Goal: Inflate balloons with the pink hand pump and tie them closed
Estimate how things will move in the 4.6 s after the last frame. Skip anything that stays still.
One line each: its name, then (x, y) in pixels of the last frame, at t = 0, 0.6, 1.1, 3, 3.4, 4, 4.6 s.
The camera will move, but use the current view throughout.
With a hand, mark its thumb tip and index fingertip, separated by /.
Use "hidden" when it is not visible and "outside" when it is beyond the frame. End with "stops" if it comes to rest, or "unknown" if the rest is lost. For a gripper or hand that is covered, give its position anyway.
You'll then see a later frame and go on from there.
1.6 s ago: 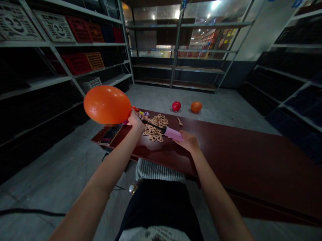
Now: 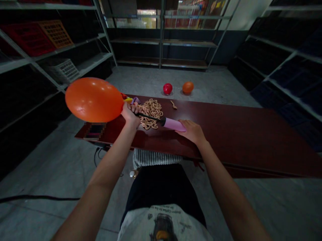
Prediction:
orange balloon: (94, 100) (103, 71) (126, 90) (113, 93) (78, 94) (111, 32) (121, 76)
pink hand pump: (170, 124) (175, 119) (172, 118) (165, 116) (163, 118) (176, 109) (169, 113)
left hand: (127, 101)/(129, 109) (139, 81)/(145, 94) (151, 93)/(154, 105) (142, 96)/(142, 102) (115, 93)/(117, 101) (153, 65)/(156, 79) (152, 91)/(153, 100)
right hand: (176, 130)/(178, 123) (177, 128)/(179, 120) (175, 127)/(178, 120) (170, 122)/(173, 117) (168, 125)/(170, 119) (174, 118)/(179, 113) (172, 120)/(176, 115)

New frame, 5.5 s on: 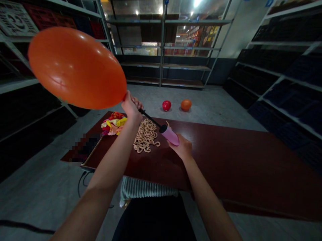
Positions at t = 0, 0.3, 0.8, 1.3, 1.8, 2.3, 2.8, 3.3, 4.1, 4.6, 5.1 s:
orange balloon: (77, 68) (133, 85) (112, 104) (62, 117) (81, 86) (113, 109) (84, 117) (43, 90) (122, 89) (83, 112) (39, 82)
pink hand pump: (168, 133) (171, 131) (164, 137) (157, 144) (166, 135) (165, 134) (158, 141) (162, 138) (167, 133) (160, 139) (162, 137)
left hand: (129, 88)/(132, 101) (155, 101)/(157, 112) (145, 114)/(146, 125) (112, 117)/(113, 126) (129, 97)/(134, 109) (145, 113)/(148, 121) (126, 119)/(126, 128) (108, 99)/(114, 113) (152, 107)/(153, 118) (128, 115)/(128, 124) (107, 93)/(116, 108)
right hand: (169, 141)/(173, 137) (171, 139)/(175, 136) (166, 144)/(170, 138) (163, 148)/(166, 142) (167, 141)/(172, 137) (167, 141)/(171, 136) (163, 147)/(167, 139) (164, 145)/(168, 138) (167, 140)/(173, 135) (163, 146)/(167, 139) (164, 144)/(169, 137)

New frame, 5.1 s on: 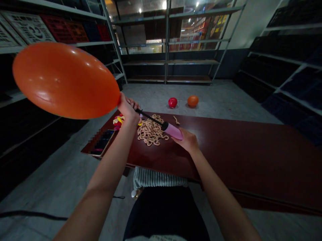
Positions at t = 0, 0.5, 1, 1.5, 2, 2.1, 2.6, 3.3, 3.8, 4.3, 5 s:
orange balloon: (66, 81) (140, 80) (121, 98) (77, 97) (99, 72) (123, 75) (127, 93) (69, 95) (113, 68) (122, 93) (70, 107)
pink hand pump: (171, 130) (179, 124) (170, 128) (167, 132) (177, 126) (178, 125) (172, 127) (168, 133) (178, 124) (172, 127) (167, 134)
left hand: (120, 89)/(128, 103) (162, 95)/(165, 107) (151, 106)/(151, 114) (123, 102)/(125, 111) (146, 83)/(151, 96) (155, 88)/(159, 101) (155, 105)/(156, 114) (115, 98)/(123, 109) (155, 84)/(158, 95) (153, 103)/(156, 113) (118, 105)/(121, 113)
right hand: (172, 137)/(177, 130) (177, 131)/(183, 129) (173, 135)/(177, 130) (171, 138)/(175, 131) (177, 133)/(182, 129) (178, 132)/(182, 129) (174, 135)/(179, 130) (171, 139)/(175, 132) (177, 132)/(182, 128) (173, 135)/(179, 129) (170, 140)/(174, 133)

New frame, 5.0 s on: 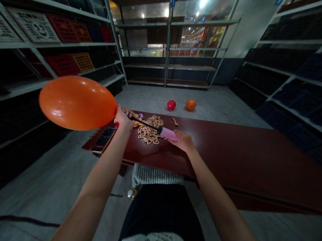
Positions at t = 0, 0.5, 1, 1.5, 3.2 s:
orange balloon: (78, 103) (102, 63) (136, 87) hidden (90, 105)
pink hand pump: (166, 133) (176, 126) (177, 126) (168, 132) (166, 135)
left hand: (122, 104)/(124, 112) (148, 82)/(152, 94) (168, 100)/(168, 110) unknown
right hand: (169, 139)/(173, 133) (175, 133)/(179, 130) (176, 133)/(180, 130) (171, 138)/(174, 132) (170, 141)/(173, 133)

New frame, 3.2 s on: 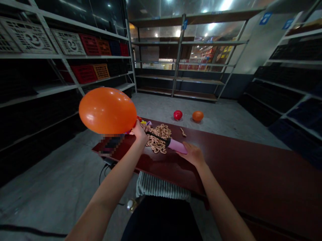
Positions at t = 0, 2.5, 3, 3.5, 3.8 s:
orange balloon: (108, 110) (152, 92) (136, 104) (112, 103) (115, 93)
pink hand pump: (174, 145) (183, 135) (178, 139) stops
left hand: (140, 116)/(139, 127) (170, 107)/(173, 116) (161, 115)/(164, 124) (147, 112)/(150, 118) (145, 104)/(146, 109)
right hand: (177, 151)/(181, 144) (182, 143)/(188, 138) (179, 146)/(184, 139) stops

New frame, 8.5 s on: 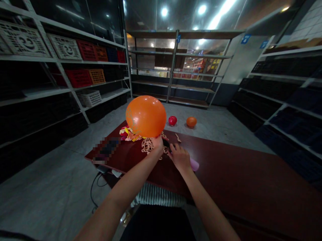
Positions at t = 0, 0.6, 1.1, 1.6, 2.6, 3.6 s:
orange balloon: hidden hidden (191, 119) (189, 119) (184, 125) (186, 125)
pink hand pump: (179, 153) (183, 162) (180, 163) stops
right hand: (169, 150)/(170, 144) (170, 157)/(168, 147) (177, 142)/(174, 132) (176, 140)/(174, 138) stops

